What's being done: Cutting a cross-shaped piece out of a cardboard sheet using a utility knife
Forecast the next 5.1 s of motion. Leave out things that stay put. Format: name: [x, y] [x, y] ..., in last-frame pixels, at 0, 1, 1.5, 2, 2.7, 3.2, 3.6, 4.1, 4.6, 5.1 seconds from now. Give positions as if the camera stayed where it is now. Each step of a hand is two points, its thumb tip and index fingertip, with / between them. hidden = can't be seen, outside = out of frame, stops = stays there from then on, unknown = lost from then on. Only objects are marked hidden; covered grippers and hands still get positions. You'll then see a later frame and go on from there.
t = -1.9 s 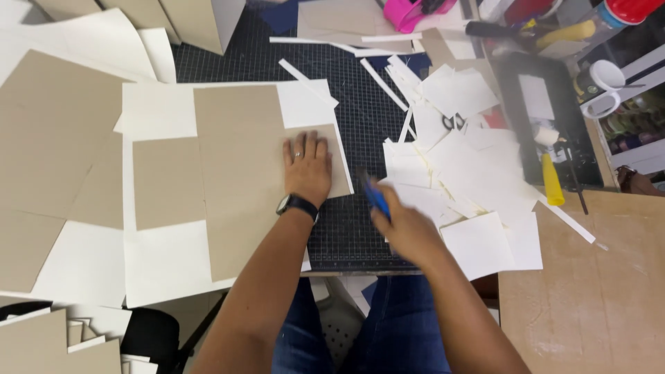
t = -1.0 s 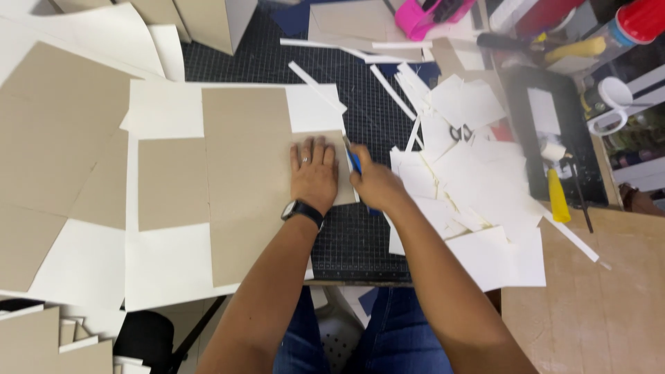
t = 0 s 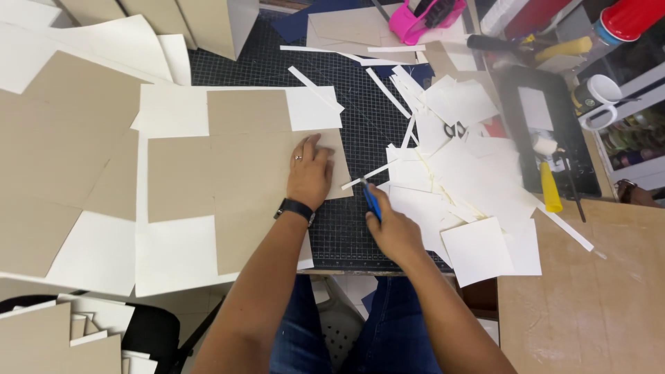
cross-shaped cardboard on white backing: [251, 175] [255, 174] [265, 175] [265, 175] [265, 175] [269, 175] [258, 180] [246, 192] [265, 195] [271, 198]
blue utility knife: [373, 203] [408, 209] [455, 173] [456, 199] stops
black-handled scissors: [452, 129] [452, 129] [452, 129] [457, 126] [434, 117] [414, 131] [334, 136] [372, 138] [392, 274] [372, 279]
thin white paper strip: [369, 175] [372, 172] [371, 179] [395, 184] [388, 222] stops
left hand: [330, 164]/[329, 154] [349, 158]/[343, 155] [355, 165]/[350, 166] [373, 201]/[372, 199] [345, 200]/[349, 192] [324, 193]/[322, 181] [320, 206]/[313, 188] [333, 251]/[343, 245] [346, 216]/[352, 216] [350, 218]/[356, 220]
right hand: [369, 219]/[369, 193] [402, 217]/[410, 190] [450, 197]/[456, 172] [457, 142]/[461, 140] [438, 126]/[448, 125] [401, 148]/[407, 135] [329, 158]/[347, 150] [356, 167]/[383, 152] [370, 301]/[377, 300] [358, 301]/[381, 314]

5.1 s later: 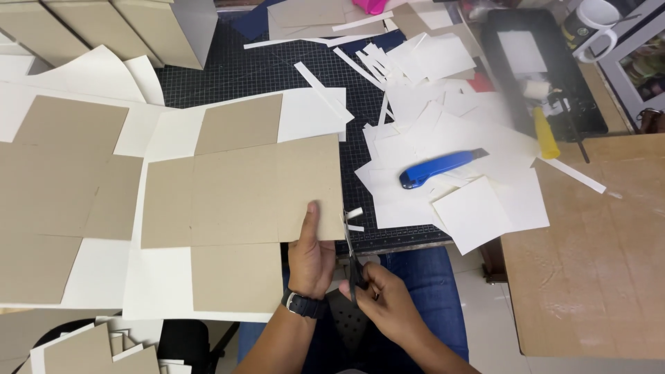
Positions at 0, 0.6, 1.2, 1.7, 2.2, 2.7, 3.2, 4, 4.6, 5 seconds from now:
black-handled scissors: [351, 260] [351, 239] [350, 239] [350, 238] [350, 235] [349, 235] [349, 236] [354, 228] [353, 227] [350, 224]
left hand: [314, 203]/[327, 203] [320, 206]/[336, 206] [321, 207]/[337, 206] [321, 209]/[338, 211] [321, 209]/[339, 217] [320, 209]/[337, 216] [320, 209]/[334, 220] [324, 215]/[342, 222] [322, 216]/[337, 221] [318, 216]/[334, 223]
right hand: [343, 284]/[369, 294] [339, 262]/[365, 270] [339, 262]/[358, 270] [340, 262]/[362, 267] [339, 258]/[363, 267] [340, 257]/[362, 268] [344, 259]/[362, 267] [350, 255]/[369, 259] [349, 254]/[368, 263] [350, 254]/[348, 255]

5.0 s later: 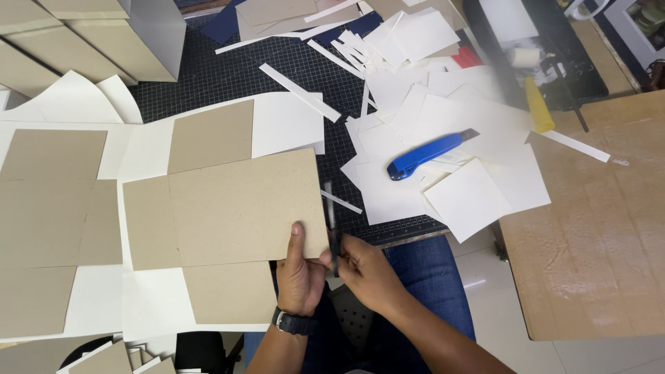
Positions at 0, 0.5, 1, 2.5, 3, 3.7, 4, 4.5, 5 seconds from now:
cross-shaped cardboard on white backing: [217, 214] [219, 216] [217, 217] [196, 207] [221, 196] [225, 193] [236, 179] [256, 144] [256, 147]
blue utility knife: [431, 152] [431, 152] [431, 152] [431, 152] [431, 152] [417, 158] [422, 142] [371, 199] [274, 227]
black-handled scissors: [332, 229] [348, 175] [359, 182] [442, 88] [421, 87] stops
left hand: [297, 224]/[316, 229] [300, 228]/[302, 213] [299, 227]/[300, 214] [280, 200]/[297, 197] [350, 236]/[365, 209] [251, 287]/[258, 272] [281, 258]/[287, 254] [328, 200]/[329, 192] [258, 205]/[254, 191]
right hand: [336, 258]/[334, 260] [327, 203]/[357, 180] [327, 208]/[350, 179] [427, 104]/[481, 76] [391, 144]/[377, 157] [409, 147]/[443, 139] [411, 148]/[442, 114] [378, 199]/[376, 183] [293, 235]/[286, 201]

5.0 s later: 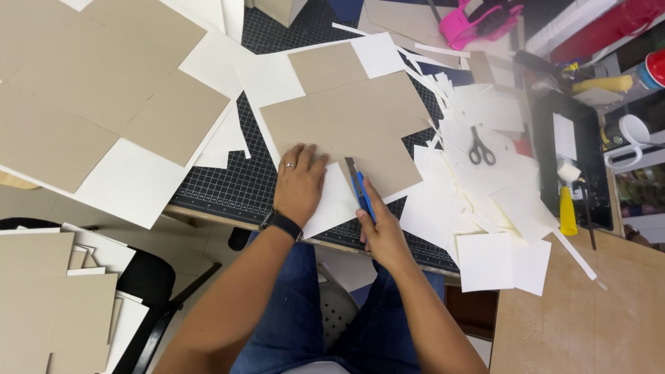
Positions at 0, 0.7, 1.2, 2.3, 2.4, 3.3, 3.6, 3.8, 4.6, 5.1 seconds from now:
blue utility knife: [362, 195] [348, 193] [343, 191] [358, 209] [359, 209] [382, 244] [415, 231] [410, 217] [409, 207] [412, 200]
left hand: [324, 171]/[327, 156] [319, 169]/[324, 156] [316, 168]/[322, 156] [318, 167]/[323, 155] [317, 166]/[323, 155] [316, 169]/[323, 153] [302, 123]/[299, 112] [272, 74]/[265, 58] [309, 65]/[288, 49] [327, 60]/[305, 44]
right hand: [361, 211]/[366, 180] [353, 207]/[355, 177] [352, 208]/[352, 179] [366, 232]/[364, 202] [367, 234]/[365, 204] [386, 270]/[384, 235] [406, 240]/[427, 207] [407, 218]/[406, 213] [408, 208]/[408, 205] [410, 206]/[410, 203]

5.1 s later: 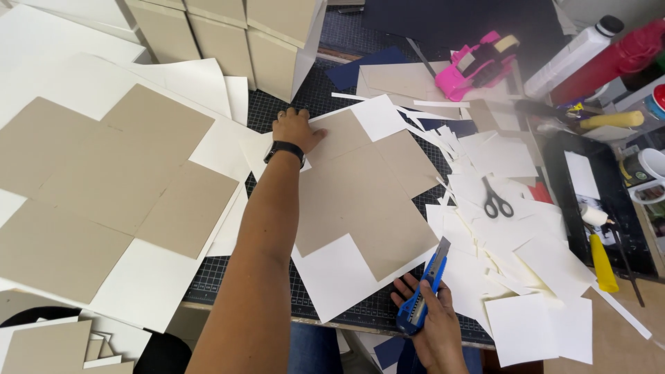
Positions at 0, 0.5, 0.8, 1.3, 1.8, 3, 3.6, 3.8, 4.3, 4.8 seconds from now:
cross-shaped cardboard on white backing: [359, 185] [366, 193] [361, 200] [295, 224] stops
blue utility knife: [427, 285] [435, 287] [441, 288] [440, 235] [367, 282] [353, 284] [363, 313] [368, 324] [377, 350] [400, 322]
left hand: [326, 131]/[304, 118] [316, 129]/[296, 124] [306, 146]/[292, 128] [205, 251]/[191, 246] [329, 301]/[329, 268] [343, 310]/[336, 267] [342, 306]/[336, 266] [343, 305]/[336, 264] [344, 304]/[336, 265] [350, 287]/[339, 262]
right hand: [426, 281]/[426, 276] [435, 285]/[433, 278] [440, 284]/[439, 279] [436, 239]/[444, 229] [366, 304]/[371, 268] [356, 305]/[352, 273] [367, 337]/[362, 305] [371, 349]/[364, 313] outside/[376, 334] [397, 346]/[398, 303]

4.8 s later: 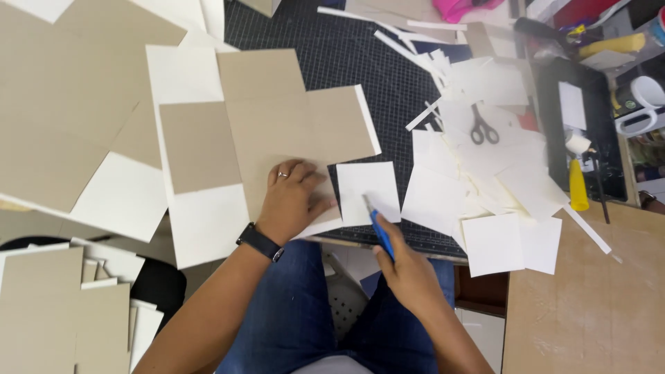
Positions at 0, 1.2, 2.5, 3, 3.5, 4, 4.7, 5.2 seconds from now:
cross-shaped cardboard on white backing: [274, 136] [273, 153] [272, 151] [271, 152] [270, 152] [270, 153] [283, 153] [342, 108]
blue utility knife: [380, 231] [378, 129] [379, 145] [386, 173] [391, 197] [390, 206] [444, 184] [395, 203]
thin white paper strip: [368, 119] [371, 130] [371, 130] [371, 130] [371, 130] [387, 142] hidden hidden
left hand: [334, 202]/[324, 179] [354, 140]/[349, 121] [357, 138]/[349, 121] [357, 138]/[349, 122] [356, 137]/[348, 122] [357, 137]/[349, 121] [289, 227]/[278, 203] [346, 170]/[345, 153]
right hand: [377, 251]/[380, 215] [375, 141]/[377, 112] [380, 159]/[377, 136] [386, 190]/[383, 167] [390, 216]/[386, 192] [392, 226]/[389, 200] [439, 193]/[443, 172] [395, 220]/[397, 188]

